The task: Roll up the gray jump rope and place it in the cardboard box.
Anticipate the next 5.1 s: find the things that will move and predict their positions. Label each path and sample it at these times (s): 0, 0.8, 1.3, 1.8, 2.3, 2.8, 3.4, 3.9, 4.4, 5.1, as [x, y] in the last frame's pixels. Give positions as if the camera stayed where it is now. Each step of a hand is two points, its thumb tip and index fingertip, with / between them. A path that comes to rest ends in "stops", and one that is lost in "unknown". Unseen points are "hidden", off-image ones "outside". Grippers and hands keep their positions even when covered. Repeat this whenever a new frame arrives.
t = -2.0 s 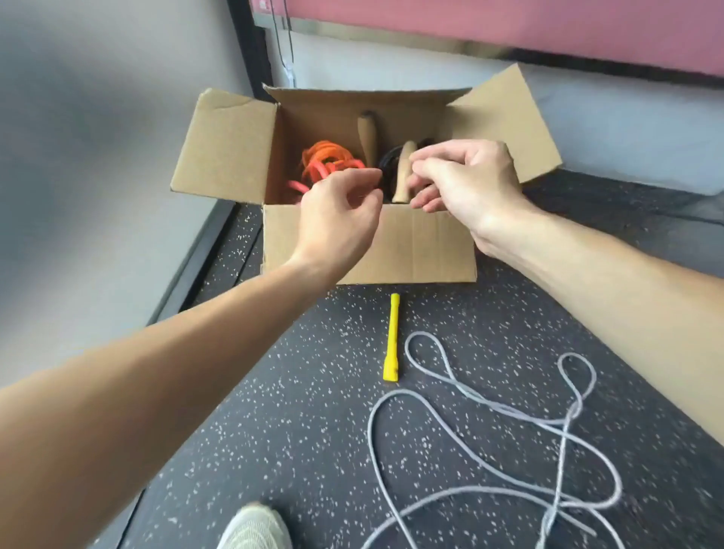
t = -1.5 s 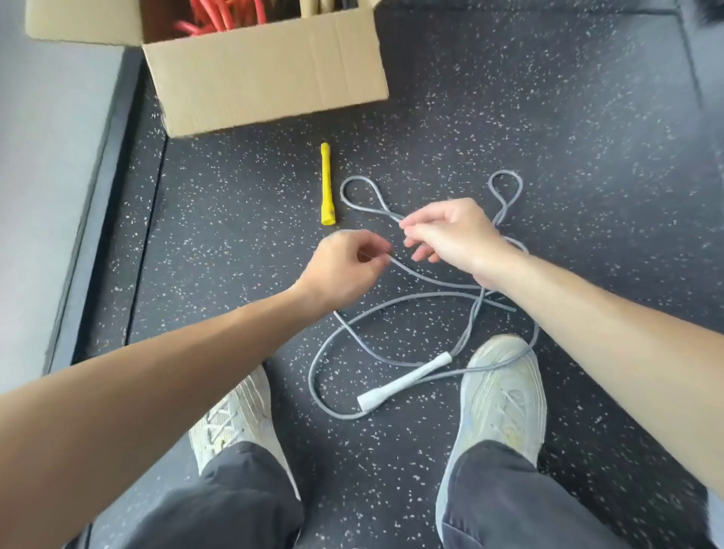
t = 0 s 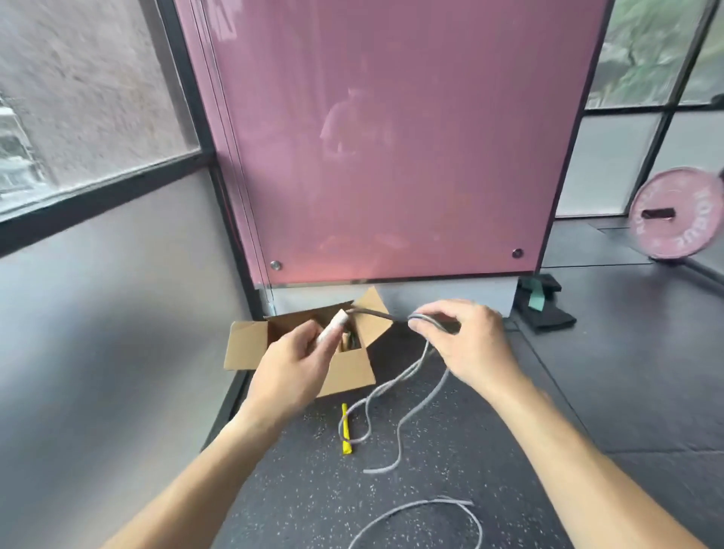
gray jump rope with white handle: [390, 379] [397, 354] [363, 436] [391, 427] [358, 378] [339, 385] [352, 340] [367, 315] [405, 347] [337, 391]
left hand: [340, 319]/[316, 360] [315, 307]/[312, 343] [339, 337]/[361, 331] [337, 312]/[334, 327] [224, 294]/[228, 305] [202, 280]/[225, 276] [358, 340]/[334, 322] [312, 318]/[280, 306] [283, 304]/[250, 300] [289, 311]/[272, 312]
right hand: [414, 322]/[412, 314] [454, 304]/[462, 287] [364, 314]/[347, 305] [359, 318]/[356, 351] [392, 375]/[410, 383] [349, 388]/[352, 396] [348, 359]/[351, 351] [467, 291]/[461, 286] [507, 316]/[482, 308] [358, 425]/[347, 353]

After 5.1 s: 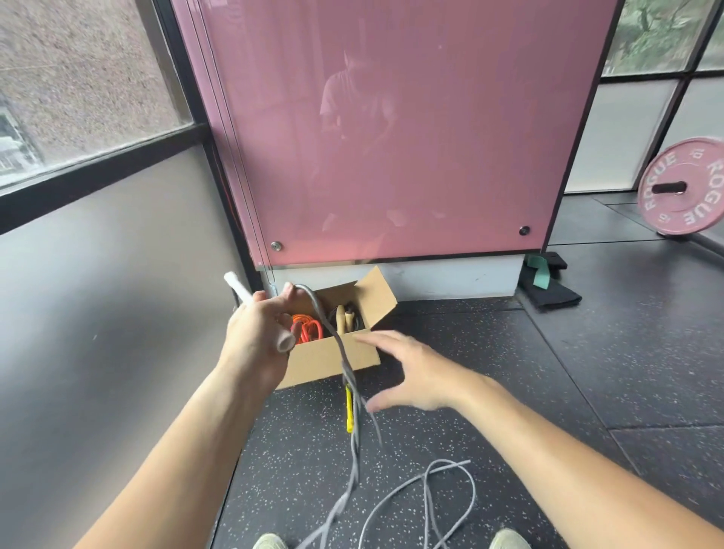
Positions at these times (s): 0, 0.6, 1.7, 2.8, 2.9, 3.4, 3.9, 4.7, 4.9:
gray jump rope with white handle: [345, 374] [371, 326] [412, 334] [388, 298] [385, 295] [349, 348] [307, 375] [365, 306] [358, 316]
left hand: [294, 293]/[276, 295] [278, 290]/[279, 292] [369, 327]/[359, 331] [241, 306]/[202, 319] [233, 312]/[195, 325] [253, 325]/[245, 317] [299, 320]/[305, 312] [232, 313]/[219, 313] [192, 330]/[170, 333]
right hand: [367, 408]/[354, 336] [375, 309]/[303, 323] [357, 303]/[400, 340] [537, 293]/[542, 303] [545, 296]/[548, 308] [478, 322]/[460, 330] [387, 448]/[362, 357] [455, 297]/[455, 324] [514, 303]/[507, 333]

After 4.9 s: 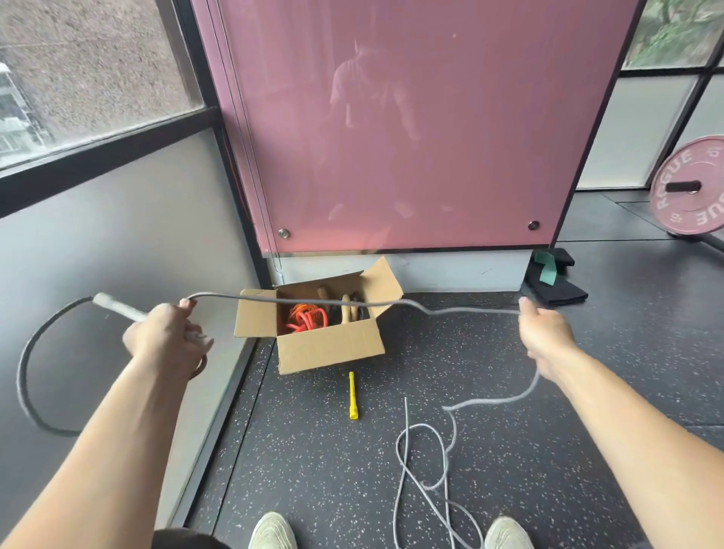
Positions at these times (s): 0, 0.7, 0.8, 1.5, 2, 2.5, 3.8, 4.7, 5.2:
gray jump rope with white handle: [368, 303] [342, 370] [343, 364] [382, 362] [361, 325] [340, 346] [335, 326] [317, 319] [392, 360]
left hand: [204, 311]/[183, 313] [329, 325]/[319, 326] [349, 334]/[342, 334] [277, 268]/[285, 280] [333, 261]/[339, 282] [320, 291]/[317, 309] [337, 309]/[326, 337] [336, 292]/[329, 323] [414, 315]/[406, 362]
right hand: [525, 296]/[516, 325] [383, 313]/[382, 302] [343, 336]/[349, 313] [423, 358]/[423, 338] [361, 321]/[353, 342] [365, 336]/[388, 345] [366, 305]/[383, 324] [342, 329]/[379, 359] [423, 260]/[452, 308]

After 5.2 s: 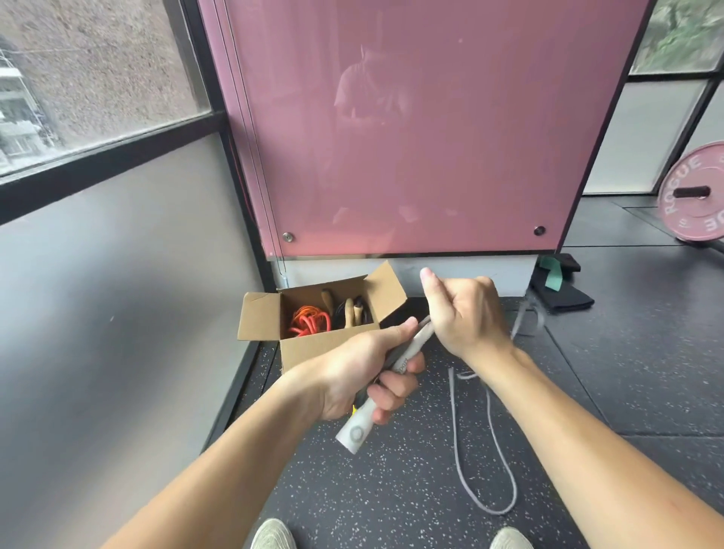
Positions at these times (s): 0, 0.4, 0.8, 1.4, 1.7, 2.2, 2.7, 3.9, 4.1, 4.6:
gray jump rope with white handle: [396, 368] [380, 337] [300, 292] [381, 374] [350, 305] [293, 282] [244, 286] [357, 335] [384, 351] [409, 382]
left hand: [419, 322]/[410, 370] [365, 270]/[382, 306] [243, 239]/[265, 251] [413, 325]/[397, 358] [339, 239]/[344, 262] [245, 230]/[254, 224] [196, 250]/[204, 250] [375, 332]/[374, 355] [398, 313]/[411, 355] [445, 352]/[434, 384]
right hand: [427, 266]/[457, 315] [445, 275]/[464, 324] [344, 379]/[370, 392] [437, 307]/[441, 317] [412, 294]/[437, 306] [374, 356]/[407, 382] [382, 336]/[360, 343] [406, 289]/[415, 322] [449, 256]/[449, 292] [453, 251]/[451, 292]

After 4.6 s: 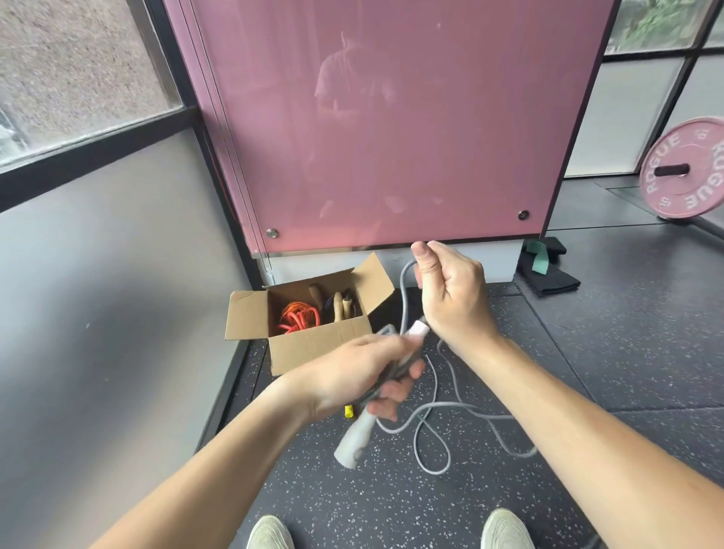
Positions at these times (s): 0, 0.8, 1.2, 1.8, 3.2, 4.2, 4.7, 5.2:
gray jump rope with white handle: [387, 374] [297, 311] [384, 352] [271, 277] [288, 286] [313, 328] [334, 296] [354, 330]
left hand: [422, 341]/[411, 375] [338, 306]/[315, 325] [405, 320]/[400, 352] [274, 241]/[299, 245] [246, 233]/[261, 254] [355, 319]/[334, 354] [316, 244]/[336, 259] [404, 305]/[396, 357]
right hand: [425, 239]/[427, 281] [357, 312]/[396, 330] [405, 267]/[412, 312] [355, 360]/[368, 381] [356, 337]/[357, 319] [369, 286]/[405, 332] [356, 312]/[365, 352] [397, 267]/[427, 311]

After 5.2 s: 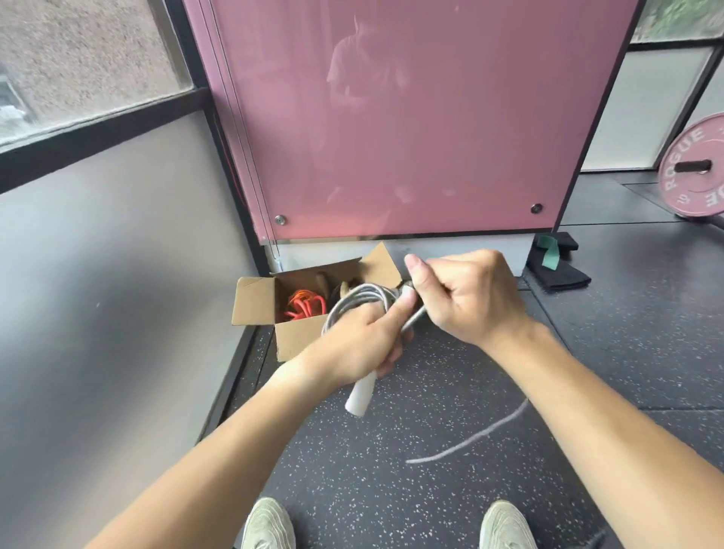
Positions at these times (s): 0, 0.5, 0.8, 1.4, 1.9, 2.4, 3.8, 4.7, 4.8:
gray jump rope with white handle: [364, 317] [271, 255] [306, 318] [300, 284] [331, 363] [307, 353] [336, 304] [379, 413] [375, 407]
open cardboard box: [318, 306] [318, 306] [318, 306] [318, 306] [318, 306] [318, 306] [326, 313] [359, 419] [361, 418]
left hand: [415, 293]/[405, 345] [248, 207]/[266, 228] [358, 298]/[336, 340] [298, 253]/[280, 273] [353, 288]/[355, 357] [322, 365]/[318, 365] [329, 298]/[326, 299] [365, 409]/[359, 408] [359, 402]/[352, 403]
right hand: [411, 254]/[439, 300] [357, 326]/[390, 371] [360, 291]/[400, 323] [350, 313]/[351, 357] [342, 338]/[349, 340] [310, 328]/[309, 324] [346, 298]/[341, 296] [388, 395]/[380, 398] [386, 389]/[377, 390]

